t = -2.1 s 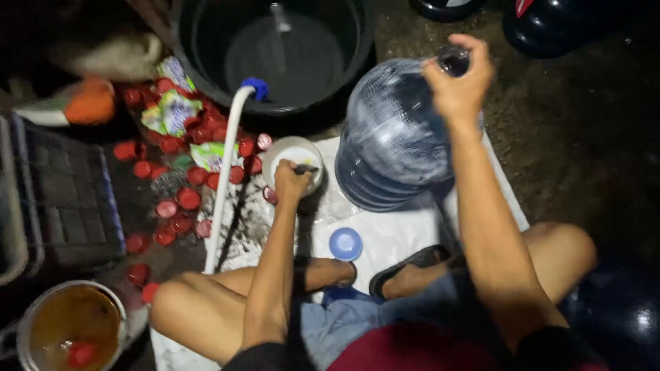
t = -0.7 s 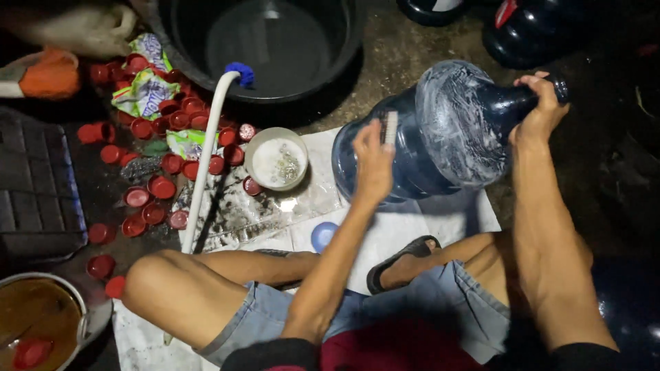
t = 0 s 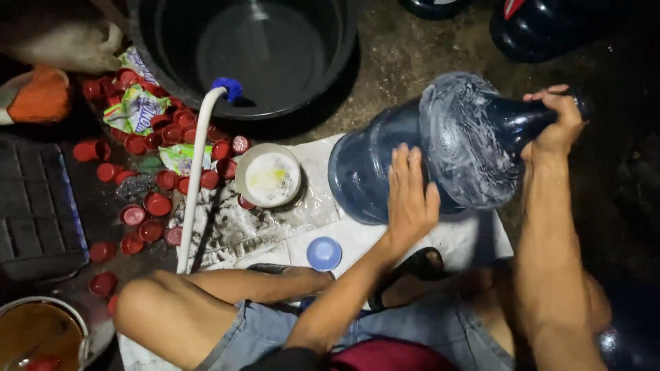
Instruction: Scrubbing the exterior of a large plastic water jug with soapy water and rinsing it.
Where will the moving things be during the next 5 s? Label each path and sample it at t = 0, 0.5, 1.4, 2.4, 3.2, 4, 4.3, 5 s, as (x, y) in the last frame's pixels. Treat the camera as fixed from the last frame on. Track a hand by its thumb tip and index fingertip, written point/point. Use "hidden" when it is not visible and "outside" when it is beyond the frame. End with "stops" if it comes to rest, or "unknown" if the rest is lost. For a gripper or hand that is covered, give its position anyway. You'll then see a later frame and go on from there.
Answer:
large blue plastic water jug: (438, 146) (430, 144) (423, 143) (418, 149) (415, 160) (419, 152) stops
left hand: (434, 187)/(416, 153) (384, 148)/(370, 117) (393, 179)/(374, 148) (415, 205)/(403, 173) (363, 154)/(348, 128) (376, 152)/(371, 125) (370, 137)/(362, 112) (377, 142)/(374, 117)
right hand: (554, 102)/(554, 91) (559, 112)/(561, 100) (541, 108)/(544, 101) (535, 117)/(535, 110) (535, 134)/(533, 119) (529, 148)/(539, 131) (531, 148)/(535, 133) (511, 119)/(515, 117)

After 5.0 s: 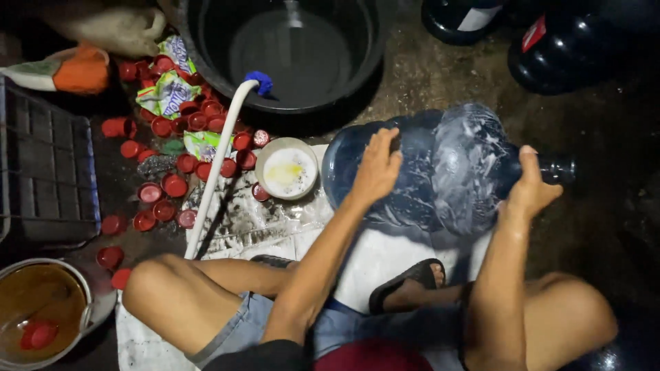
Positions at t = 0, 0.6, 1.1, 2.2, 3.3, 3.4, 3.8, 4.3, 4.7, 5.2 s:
large blue plastic water jug: (433, 170) (430, 177) (429, 177) (428, 184) (426, 169) (427, 170) (436, 176) (430, 171) (429, 163) (421, 169)
left hand: (396, 156)/(397, 132) (397, 140)/(389, 115) (426, 160)/(427, 128) (404, 190)/(395, 154) (382, 162)/(376, 132) (391, 182)/(383, 150) (387, 154)/(379, 131) (399, 149)/(392, 119) (406, 188)/(390, 158) (416, 158)/(405, 123)
right hand: (530, 154)/(534, 153) (531, 177)/(540, 167) (525, 176)/(538, 164) (531, 182)/(539, 169) (526, 146)/(556, 150) (510, 139)/(549, 143) (533, 155)/(547, 146) (539, 154)/(550, 149) (541, 146)/(550, 150) (526, 145)/(528, 150)

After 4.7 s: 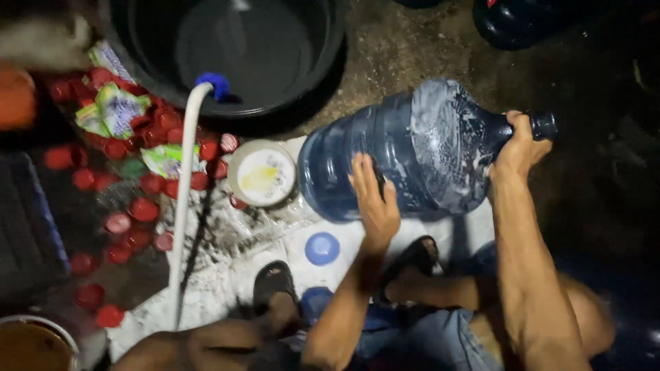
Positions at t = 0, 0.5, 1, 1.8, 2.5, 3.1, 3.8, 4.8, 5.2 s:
small hand scrub brush: (378, 180) hidden hidden hidden hidden (378, 135) hidden (363, 122) hidden
left hand: (390, 186)/(369, 158) (395, 154)/(378, 120) (401, 170)/(385, 136) (403, 145)/(397, 108) (275, 177)/(268, 169) (377, 147)/(377, 116) (368, 115)/(366, 97) (368, 135)/(355, 108) (394, 159)/(385, 127)
right hand: (519, 118)/(529, 120) (505, 121)/(507, 124) (498, 122)/(502, 116) (504, 130)/(511, 123) (504, 131)/(512, 119) (505, 131)/(513, 121) (494, 137)/(503, 123) (500, 132)/(510, 119) (504, 127)/(504, 119)

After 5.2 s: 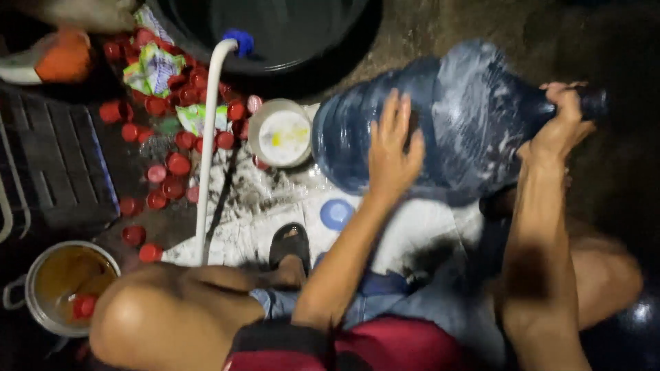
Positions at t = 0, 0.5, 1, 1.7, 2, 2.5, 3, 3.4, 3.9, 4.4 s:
large blue plastic water jug: (438, 126) (435, 132) (435, 137) (451, 158) (452, 140) (454, 127) (460, 129) (460, 130) (459, 126) (457, 125)
small hand scrub brush: hidden hidden hidden (366, 132) (280, 135) (282, 138) (274, 134) (270, 135) (276, 139) (279, 142)
left hand: (418, 136)/(408, 99) (421, 126)/(405, 86) (420, 115)/(398, 81) (359, 127)/(362, 105) (285, 137)/(279, 135) (290, 151)/(272, 133) (282, 141)/(266, 127) (275, 145)/(265, 125) (303, 160)/(295, 150) (297, 153)/(302, 146)
right hand: (560, 98)/(562, 89) (550, 108)/(561, 93) (548, 108)/(564, 85) (554, 83)/(554, 87) (556, 109)/(558, 75) (562, 82)/(571, 68) (568, 84)/(564, 76) (566, 87)/(577, 79) (557, 79)/(575, 66) (563, 85)/(572, 67)

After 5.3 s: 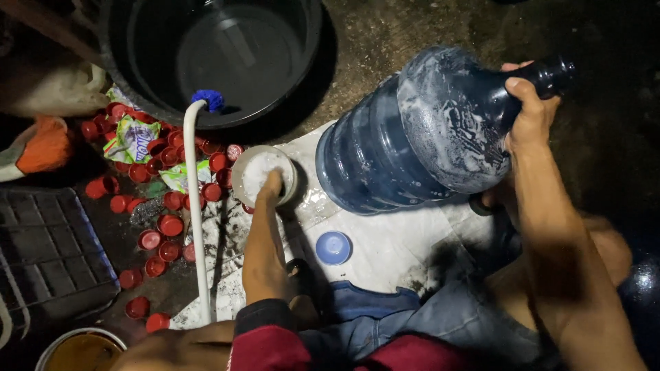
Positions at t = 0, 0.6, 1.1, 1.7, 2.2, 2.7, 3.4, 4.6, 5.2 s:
large blue plastic water jug: (428, 134) (424, 132) (427, 138) (427, 153) (434, 134) (431, 126) (434, 147) (436, 143) (426, 131)
small hand scrub brush: hidden hidden (281, 161) (375, 74) (387, 67) (366, 80) (385, 198) (369, 92) (394, 169)
left hand: (279, 169)/(276, 173) (293, 179)/(292, 189) (270, 151)/(286, 153) (378, 75)/(376, 65) (392, 81)/(384, 59) (371, 99)/(359, 67) (394, 204)/(372, 179) (375, 106)/(365, 76) (405, 167)/(376, 140)
right hand: (517, 86)/(522, 66) (510, 82)/(515, 64) (502, 76)/(512, 63) (482, 101)/(490, 84) (525, 90)/(524, 72) (535, 78)/(537, 55) (525, 106)/(526, 81) (526, 97)/(528, 70) (529, 73)/(525, 60)

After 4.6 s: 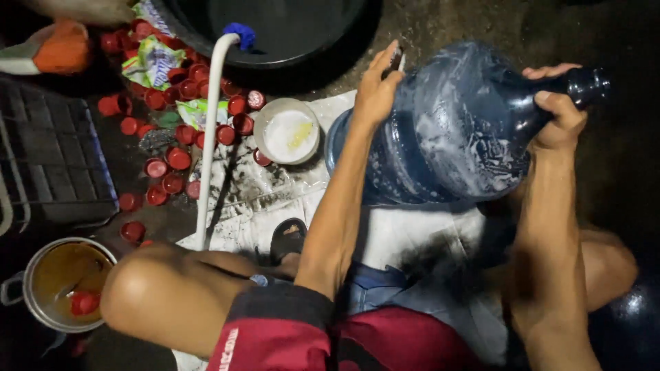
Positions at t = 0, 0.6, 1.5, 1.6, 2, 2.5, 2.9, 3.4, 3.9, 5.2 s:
large blue plastic water jug: (449, 129) (441, 115) (437, 131) (440, 130) (434, 136) (432, 125) (433, 121) (435, 119) (436, 126) (437, 130)
small hand scrub brush: (396, 62) (403, 143) (385, 73) (383, 100) (375, 89) (380, 154) (392, 95) (375, 146) (365, 148) (369, 83)
left hand: (399, 78)/(397, 45) (414, 143)/(393, 109) (390, 89)/(383, 52) (393, 118)/(378, 77) (382, 108)/(372, 66) (396, 161)/(369, 128) (404, 105)/(392, 62) (386, 152)/(371, 122) (376, 154)/(358, 117) (377, 99)/(368, 65)
right hand: (546, 101)/(557, 73) (556, 77)/(556, 63) (540, 107)/(551, 81) (543, 105)/(550, 79) (529, 99)/(543, 75) (531, 113)/(544, 89) (542, 102)/(557, 80) (546, 100)/(555, 81) (551, 107)/(562, 89) (559, 100)/(565, 84)

